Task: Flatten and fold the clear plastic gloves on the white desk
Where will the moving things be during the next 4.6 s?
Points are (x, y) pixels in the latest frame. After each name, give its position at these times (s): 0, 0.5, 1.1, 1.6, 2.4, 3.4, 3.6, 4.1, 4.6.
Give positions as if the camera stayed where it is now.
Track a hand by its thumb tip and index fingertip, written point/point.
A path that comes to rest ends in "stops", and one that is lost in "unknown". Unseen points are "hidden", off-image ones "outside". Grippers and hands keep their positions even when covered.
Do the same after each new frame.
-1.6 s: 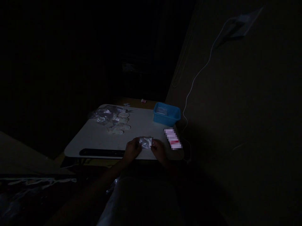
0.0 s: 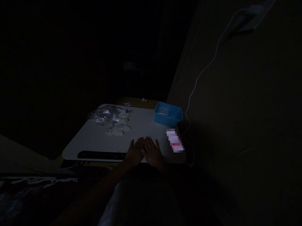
clear plastic glove: hidden hidden (145, 144) (147, 145) (146, 144) hidden hidden hidden (151, 142)
left hand: (143, 151)/(146, 141) (143, 152)/(146, 141) (143, 150)/(145, 141) (143, 149)/(145, 141) (143, 146)/(145, 141) (148, 148)/(150, 139) stops
right hand: (142, 150)/(143, 140) (141, 149)/(143, 140) (145, 150)/(145, 140) (151, 148)/(146, 142) (154, 142)/(150, 138) (147, 146)/(148, 137) (147, 145)/(148, 137) (146, 146)/(147, 137) (153, 140)/(151, 134)

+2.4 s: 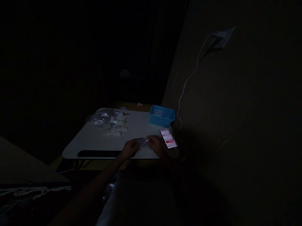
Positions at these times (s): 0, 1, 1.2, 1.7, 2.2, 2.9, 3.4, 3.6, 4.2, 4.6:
left hand: (140, 144)/(142, 140) (145, 147)/(146, 138) (145, 147)/(146, 139) (145, 147)/(146, 139) (146, 146)/(146, 138) (146, 146)/(146, 139) (142, 140)/(141, 133) (138, 135)/(137, 131) (142, 138)/(142, 139) (142, 137)/(141, 139)
right hand: (149, 140)/(146, 137) (143, 144)/(144, 137) (143, 144)/(144, 137) (143, 144)/(144, 137) (149, 139)/(147, 134) (145, 132)/(145, 130) (146, 132)/(145, 130) (145, 136)/(145, 137) (147, 138)/(146, 138) (147, 139)/(146, 140)

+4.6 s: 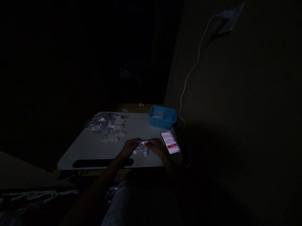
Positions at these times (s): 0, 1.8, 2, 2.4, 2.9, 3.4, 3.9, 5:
clear plastic glove: (142, 148) (158, 114) stops
clear plastic glove: (100, 123) (100, 123) (100, 123) (100, 123) (102, 126) (101, 123) (133, 138) (148, 144)
right hand: (146, 144)/(146, 145) (161, 110)/(162, 111) (162, 111)/(163, 110) (150, 111)/(149, 110) (140, 133)/(137, 131) (140, 135)/(136, 133) (142, 135)/(139, 133) (158, 145)/(158, 148)

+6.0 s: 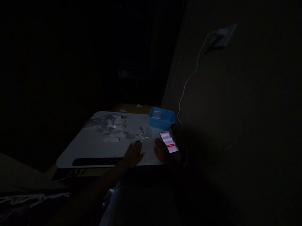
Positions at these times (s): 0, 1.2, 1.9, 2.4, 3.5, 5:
clear plastic glove: (146, 143) (142, 148) (144, 145) (144, 145) (143, 145) (142, 148)
left hand: (143, 153)/(142, 144) (143, 160)/(142, 150) (142, 156)/(141, 146) (139, 159)/(138, 148) stops
right hand: (155, 147)/(154, 140) (136, 140)/(133, 138) (149, 155)/(146, 148) (153, 143)/(155, 137) (146, 136)/(145, 131) (136, 141)/(135, 135)

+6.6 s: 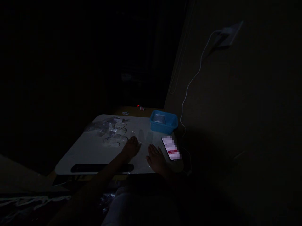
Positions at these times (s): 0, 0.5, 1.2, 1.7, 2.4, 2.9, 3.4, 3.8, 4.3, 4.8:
left hand: (140, 144)/(139, 139) (140, 137)/(138, 132) (145, 151)/(143, 144) (143, 145)/(138, 137) (140, 157)/(140, 148) (138, 157)/(140, 147) (138, 157)/(141, 150) (139, 158)/(140, 148) (139, 158)/(140, 148) (138, 158)/(141, 151)
right hand: (147, 156)/(147, 147) (147, 156)/(148, 147) (148, 157)/(146, 149) (147, 161)/(147, 151) (146, 158)/(145, 150) (162, 146)/(159, 146) (160, 146)/(159, 140) (159, 146)/(159, 139) (148, 152)/(148, 138) (148, 149)/(147, 135)

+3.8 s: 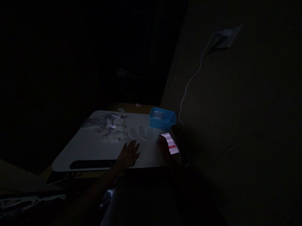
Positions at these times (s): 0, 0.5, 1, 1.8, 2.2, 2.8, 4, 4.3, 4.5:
left hand: (138, 154)/(140, 144) (139, 154)/(140, 144) (138, 153)/(140, 147) (138, 153)/(140, 145) (137, 147)/(138, 140) (146, 147)/(146, 141) stops
right hand: (158, 142)/(158, 135) (148, 148)/(148, 134) (147, 145)/(147, 131) (155, 142)/(151, 135) (153, 150)/(149, 147) (152, 146)/(150, 140) (151, 153)/(149, 145) (149, 146)/(147, 139) (150, 141)/(148, 135)

